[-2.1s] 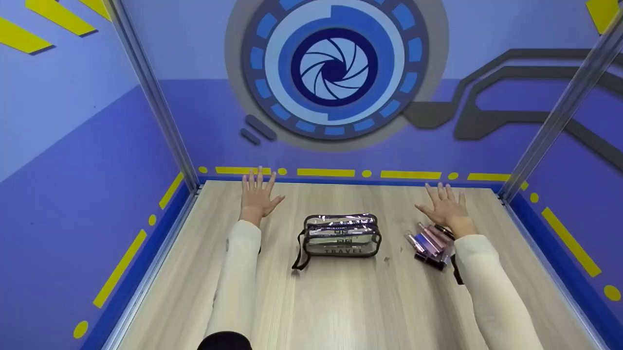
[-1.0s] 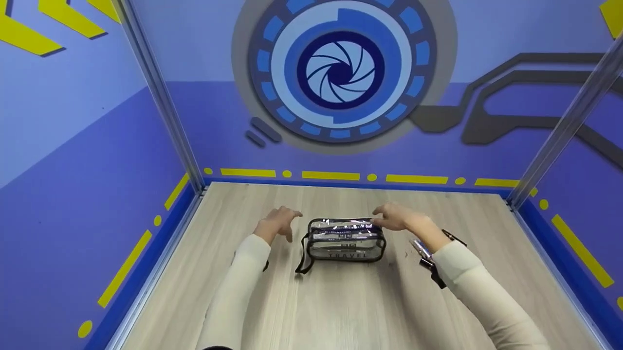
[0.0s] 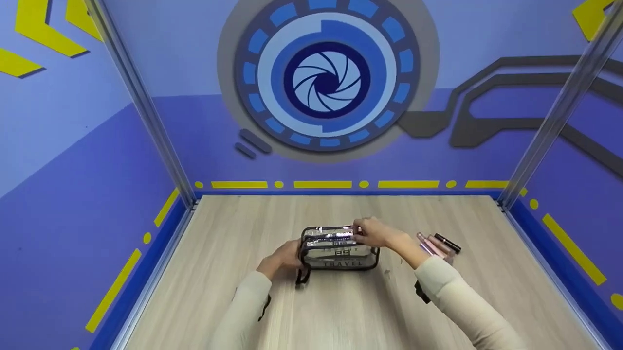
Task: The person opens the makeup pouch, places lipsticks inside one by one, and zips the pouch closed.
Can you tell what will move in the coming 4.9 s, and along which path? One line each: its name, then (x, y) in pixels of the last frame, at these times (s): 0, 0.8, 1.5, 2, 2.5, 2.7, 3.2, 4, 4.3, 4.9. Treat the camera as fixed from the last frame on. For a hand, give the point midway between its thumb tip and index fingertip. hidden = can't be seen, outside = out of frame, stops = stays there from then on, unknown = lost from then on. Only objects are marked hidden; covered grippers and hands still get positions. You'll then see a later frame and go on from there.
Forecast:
clear makeup pouch with black trim: (340, 248) (346, 241) stops
right hand: (357, 241) (360, 227) (336, 240) (333, 235) (334, 232) (333, 230) (333, 228) (331, 228) (328, 235) (329, 236)

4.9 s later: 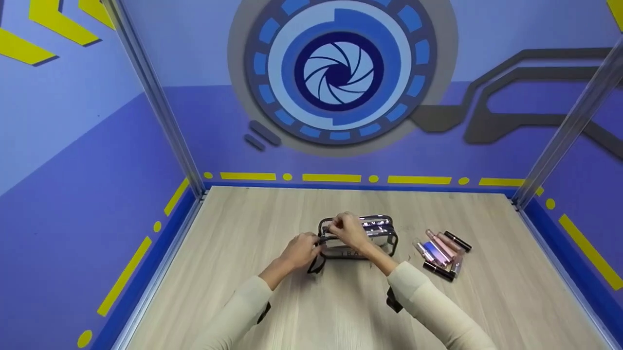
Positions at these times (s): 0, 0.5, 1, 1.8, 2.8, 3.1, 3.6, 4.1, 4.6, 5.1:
left hand: (324, 250) (322, 252) (319, 250) (319, 242) (343, 218) stops
right hand: (337, 231) (344, 231) (371, 227) (393, 225) (394, 230) (395, 235) (391, 244) (401, 235) (457, 235) (462, 246)

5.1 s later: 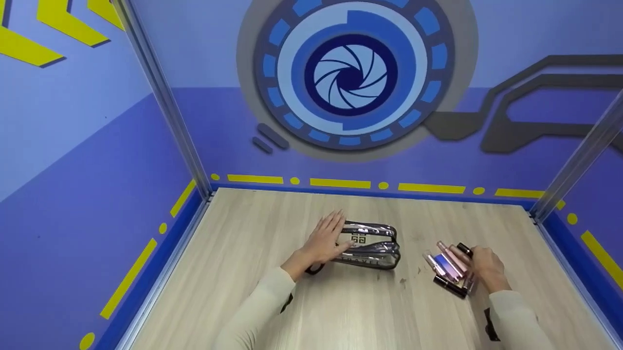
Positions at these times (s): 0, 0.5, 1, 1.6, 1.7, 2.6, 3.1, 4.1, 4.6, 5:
black lipstick: (469, 253) (471, 250) (467, 232) (411, 218) (402, 219) (379, 245) hidden hidden hidden hidden
right hand: (475, 261) (479, 257) (472, 238) (417, 221) (408, 223) (377, 244) (376, 248) (468, 253) (470, 261) (471, 259)

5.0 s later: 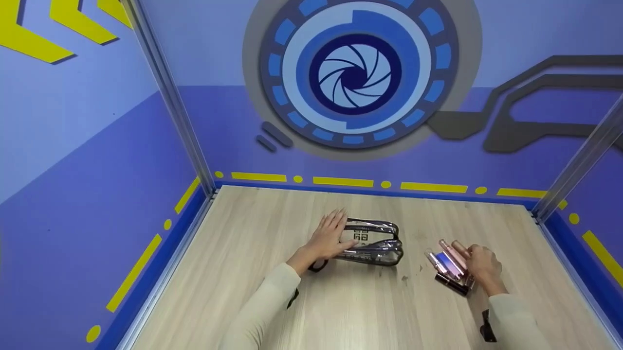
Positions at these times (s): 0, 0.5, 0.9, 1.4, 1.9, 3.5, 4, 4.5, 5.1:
nude beige lipstick tube: (463, 251) (458, 237) (434, 218) (396, 227) (389, 237) hidden hidden hidden hidden
slim pink lip gloss tube: (453, 254) (453, 254) (453, 254) (453, 254) (453, 254) (453, 254) (452, 250) (455, 237) (402, 221)
right hand: (473, 258) (468, 244) (446, 227) (405, 226) (396, 238) (458, 251) (458, 255) (460, 245) (414, 227)

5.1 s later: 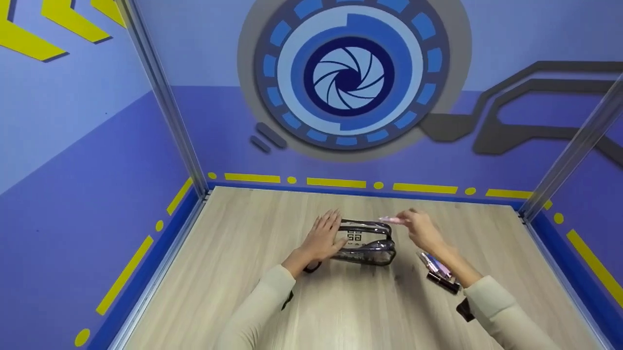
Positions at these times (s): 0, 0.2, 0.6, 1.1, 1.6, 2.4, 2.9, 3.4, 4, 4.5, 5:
slim pink lip gloss tube: (395, 221) (378, 230) (373, 239) hidden hidden hidden hidden hidden hidden hidden hidden
metallic rose-gold lipstick: (442, 262) (442, 262) (442, 262) (442, 262) (442, 262) (444, 258) (443, 257) (417, 230) (391, 236) (374, 238) (358, 244)
right hand: (407, 226) (388, 234) (378, 239) (381, 236) (433, 242) (449, 262) (447, 263) (422, 235) (396, 237) (379, 241) (367, 249)

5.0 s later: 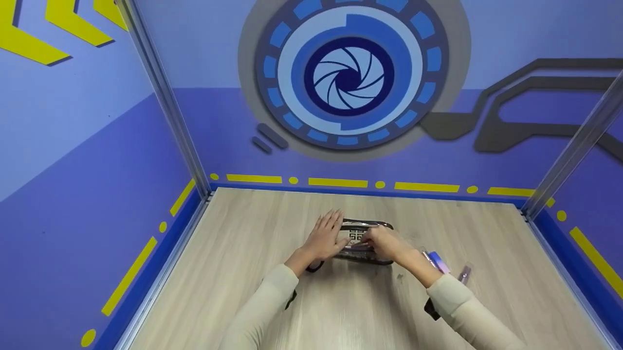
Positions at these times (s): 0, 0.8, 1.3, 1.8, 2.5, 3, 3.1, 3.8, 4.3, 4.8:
mauve lip gloss with silver cap: (465, 275) (465, 275) (465, 275) (465, 275) (463, 274) (466, 263) (469, 256) (408, 225) (376, 236) (373, 241)
right hand: (369, 248) (416, 231) (460, 262) (468, 268) (466, 275) (468, 269) (469, 262) (411, 228) (376, 237) (385, 236)

